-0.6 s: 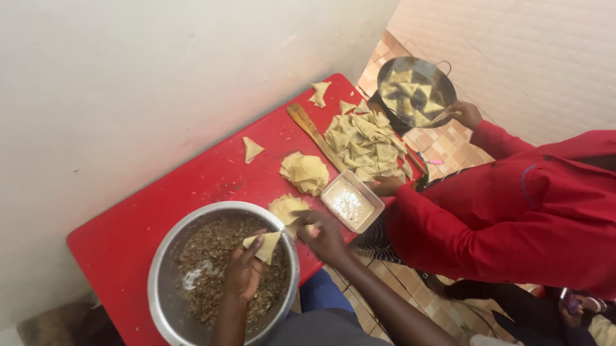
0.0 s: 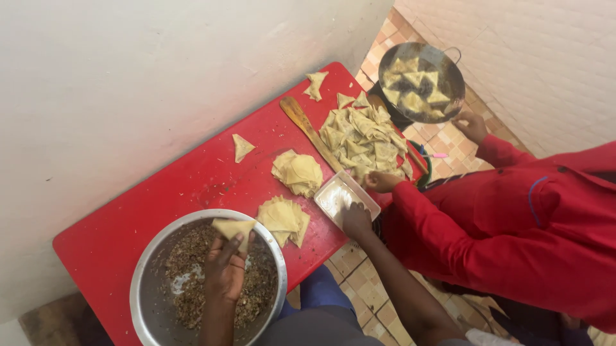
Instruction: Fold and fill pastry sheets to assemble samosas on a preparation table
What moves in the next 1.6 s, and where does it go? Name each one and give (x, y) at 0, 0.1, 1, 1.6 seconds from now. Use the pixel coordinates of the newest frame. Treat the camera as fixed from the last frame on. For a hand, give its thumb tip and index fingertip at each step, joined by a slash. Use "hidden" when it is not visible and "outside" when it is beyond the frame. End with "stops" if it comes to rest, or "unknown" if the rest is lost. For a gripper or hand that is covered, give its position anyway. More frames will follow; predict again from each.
triangular folded samosa: (236, 231) (233, 235) (213, 260) (265, 227)
left hand: (240, 237)/(233, 218) (237, 238)/(235, 222) (228, 255)/(226, 250) (277, 238)/(272, 238)
right hand: (348, 218)/(343, 205) (352, 221)/(343, 217) (202, 307)/(189, 282) (276, 251)/(280, 224)

